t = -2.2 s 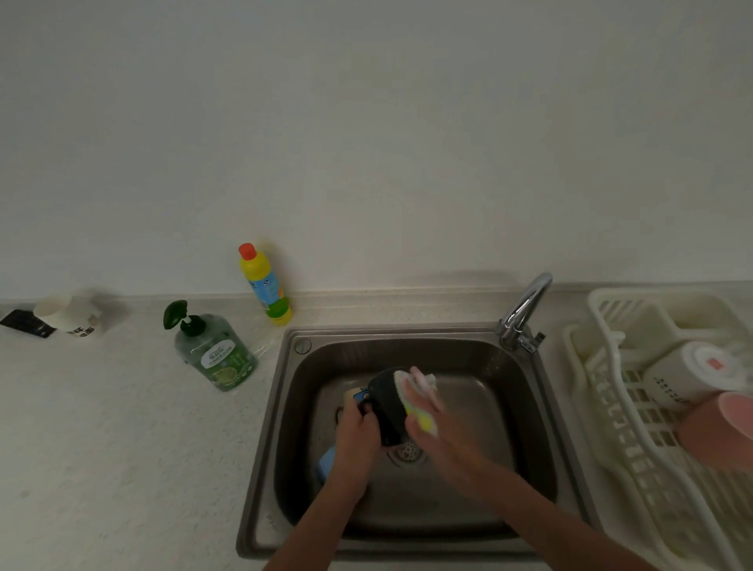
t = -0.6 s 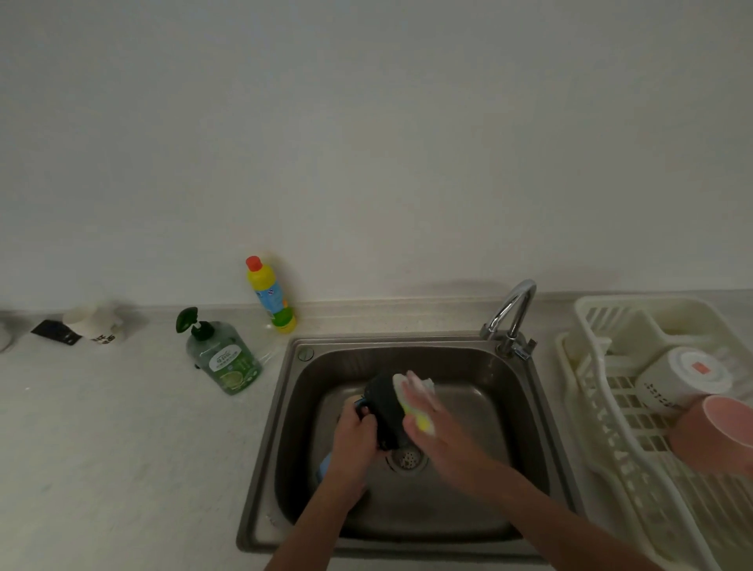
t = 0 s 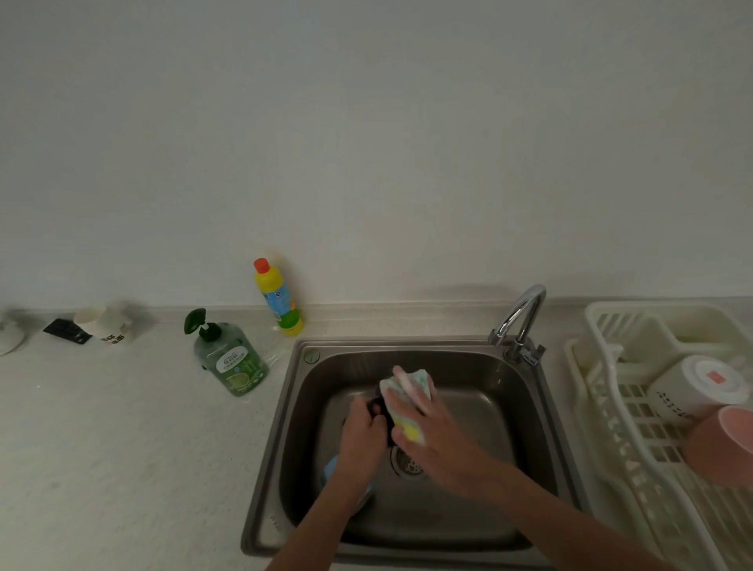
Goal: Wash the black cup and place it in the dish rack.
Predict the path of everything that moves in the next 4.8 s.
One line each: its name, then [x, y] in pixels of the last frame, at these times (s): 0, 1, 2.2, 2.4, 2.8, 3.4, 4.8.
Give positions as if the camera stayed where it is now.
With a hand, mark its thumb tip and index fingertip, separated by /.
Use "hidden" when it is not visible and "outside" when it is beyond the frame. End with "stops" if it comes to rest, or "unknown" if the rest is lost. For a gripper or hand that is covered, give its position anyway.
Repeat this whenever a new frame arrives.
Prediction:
black cup: [387, 416] [393, 415] [418, 416] [416, 403] [416, 410] [400, 412] [384, 405]
yellow and green sponge: [407, 404] [414, 408] [433, 379] [448, 381] [443, 378] [432, 395] [404, 395]
left hand: [378, 416]/[383, 408] [383, 418]/[389, 407] [405, 413]/[412, 405] [396, 410]/[404, 403] [394, 416]/[401, 408] [377, 421]/[387, 414] [371, 408]/[379, 398]
right hand: [396, 426]/[388, 384] [401, 422]/[395, 383] [421, 395]/[410, 367] [439, 387]/[431, 369] [426, 395]/[417, 369] [425, 393]/[419, 374] [392, 403]/[393, 372]

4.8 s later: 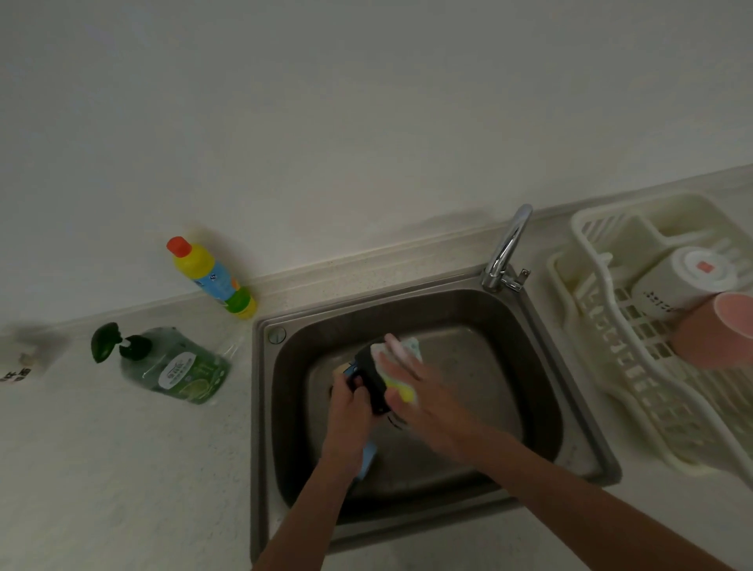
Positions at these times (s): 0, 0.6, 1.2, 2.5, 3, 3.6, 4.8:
black cup: [374, 378] [383, 383] [401, 403] [400, 390] [409, 390] [421, 389] [407, 388]
yellow and green sponge: [398, 369] [407, 367] [403, 361] [434, 366] [432, 356] [439, 350] [458, 372]
left hand: [361, 386]/[366, 372] [374, 388]/[379, 372] [387, 396]/[393, 382] [373, 410]/[378, 394] [386, 410]/[390, 392] [388, 395]/[408, 404] [391, 417]/[393, 377]
right hand: [386, 383]/[379, 345] [397, 392]/[384, 350] [390, 392]/[377, 352] [428, 380]/[416, 344] [422, 371]/[405, 340] [422, 371]/[407, 354] [445, 353]/[426, 364]

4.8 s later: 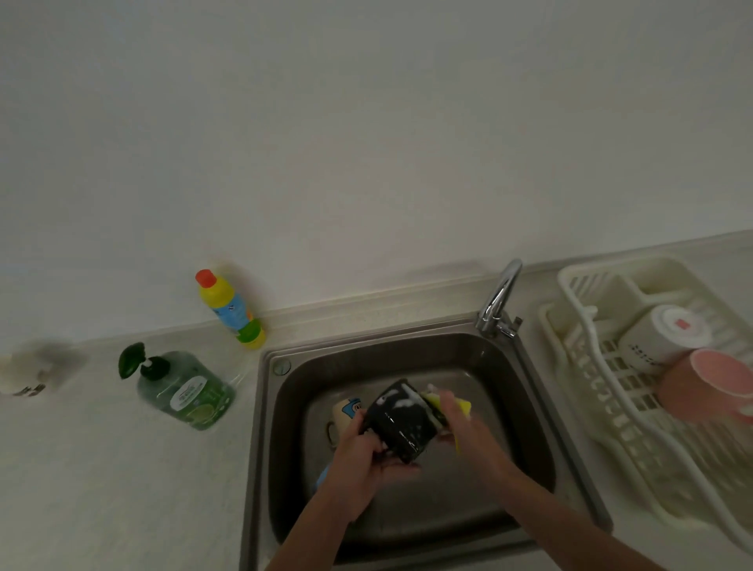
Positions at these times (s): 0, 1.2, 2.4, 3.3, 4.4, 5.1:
black cup: [404, 420] [376, 400] [396, 420] [396, 397] [394, 420] [399, 409]
yellow and green sponge: [452, 407] [416, 388] [411, 381] [428, 366] [420, 411] [436, 391]
left hand: [387, 449]/[391, 409] [368, 418]/[368, 394] [391, 425]/[390, 399] [385, 418]/[393, 411] [397, 424]/[393, 408] [390, 422]/[397, 403]
right hand: [440, 388]/[423, 398] [401, 407]/[397, 356] [395, 404]/[381, 363] [417, 406]/[397, 363] [409, 430]/[399, 387] [419, 409]/[406, 379]

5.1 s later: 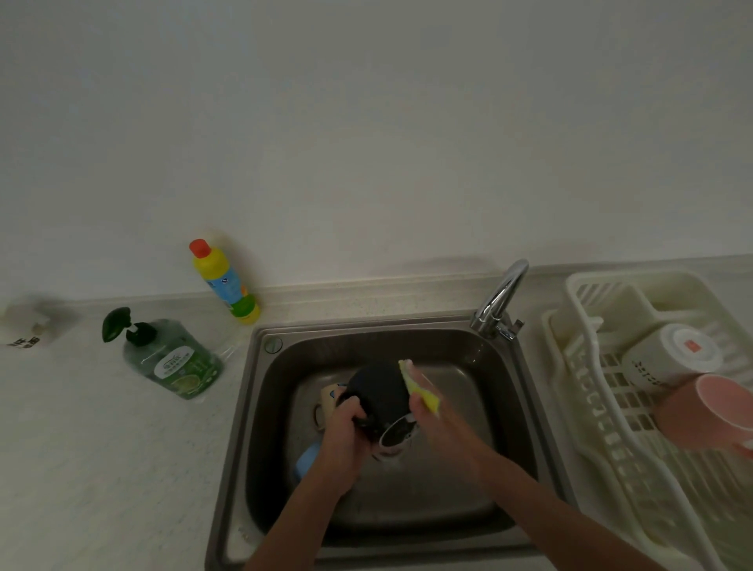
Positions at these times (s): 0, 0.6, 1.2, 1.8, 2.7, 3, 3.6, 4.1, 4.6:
black cup: [381, 403] [360, 410] [385, 408] [373, 403] [379, 428] [382, 421] [400, 420] [387, 405] [375, 401]
yellow and green sponge: [420, 389] [385, 399] [413, 366] [419, 403] [413, 426] [432, 420] [430, 384] [428, 387] [424, 405]
left hand: [371, 415]/[379, 396] [367, 411]/[366, 395] [370, 420]/[378, 395] [361, 422]/[365, 399] [386, 427]/[378, 405] [375, 428]/[374, 409] [383, 427]/[378, 404] [372, 415]/[370, 391] [367, 411]/[367, 387]
right hand: [401, 406]/[390, 373] [369, 422]/[360, 375] [396, 379]/[389, 340] [402, 423]/[394, 377] [398, 451]/[384, 398] [414, 441]/[408, 386] [417, 401]/[406, 358] [414, 399]/[405, 354] [404, 428]/[397, 373]

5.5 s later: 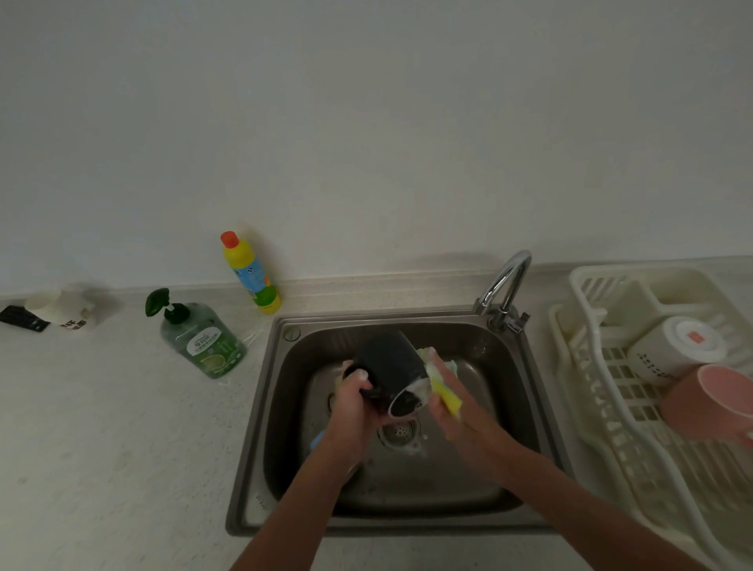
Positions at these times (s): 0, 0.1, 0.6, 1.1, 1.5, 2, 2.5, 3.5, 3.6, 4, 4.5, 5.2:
black cup: [393, 372] [387, 385] [406, 392] [424, 404] [420, 405] [417, 404] [407, 413] [398, 394] [396, 394] [388, 396] [393, 393] [400, 395]
yellow and green sponge: [441, 383] [420, 386] [440, 366] [462, 378] [459, 380] [446, 370] [415, 380] [420, 371] [417, 370] [408, 374] [425, 380] [423, 371]
left hand: [377, 381]/[381, 364] [383, 390]/[389, 373] [377, 384]/[411, 394] [399, 394]/[411, 371] [386, 402]/[410, 376] [390, 408]/[404, 383] [391, 404]/[407, 381] [379, 390]/[395, 368] [379, 392]/[393, 369] [380, 393]/[382, 373] [376, 373]/[401, 373] [384, 391]/[406, 370]
right hand: [425, 389]/[422, 348] [405, 411]/[401, 357] [416, 383]/[413, 346] [430, 372]/[417, 376] [430, 370]/[418, 380] [427, 368]/[418, 367] [399, 407]/[396, 351] [407, 402]/[402, 347] [405, 401]/[400, 349] [394, 401]/[393, 350] [403, 417]/[405, 355] [402, 412]/[407, 340]

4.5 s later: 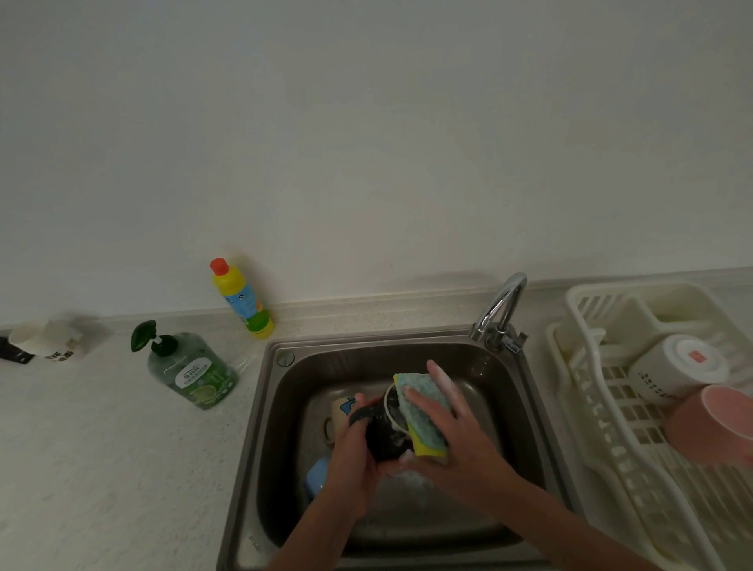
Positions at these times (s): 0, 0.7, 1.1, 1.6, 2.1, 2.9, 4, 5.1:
black cup: [389, 427] [396, 430] [398, 432] [383, 413] [383, 426] [370, 421] [386, 406] [376, 404]
yellow and green sponge: [422, 413] [420, 405] [413, 399] [406, 391] [377, 378] [386, 406] [408, 375] [398, 400]
left hand: [372, 405]/[398, 403] [380, 424]/[402, 401] [384, 437]/[399, 394] [370, 416]/[379, 386] [371, 421]/[376, 386] [363, 420]/[373, 388] [368, 412]/[380, 384] [363, 409]/[376, 378]
right hand: [400, 454]/[401, 388] [399, 449]/[402, 372] [391, 437]/[391, 369] [389, 419]/[382, 374] [375, 410]/[362, 361] [379, 427]/[365, 376] [397, 402]/[387, 359] [391, 417]/[376, 371]

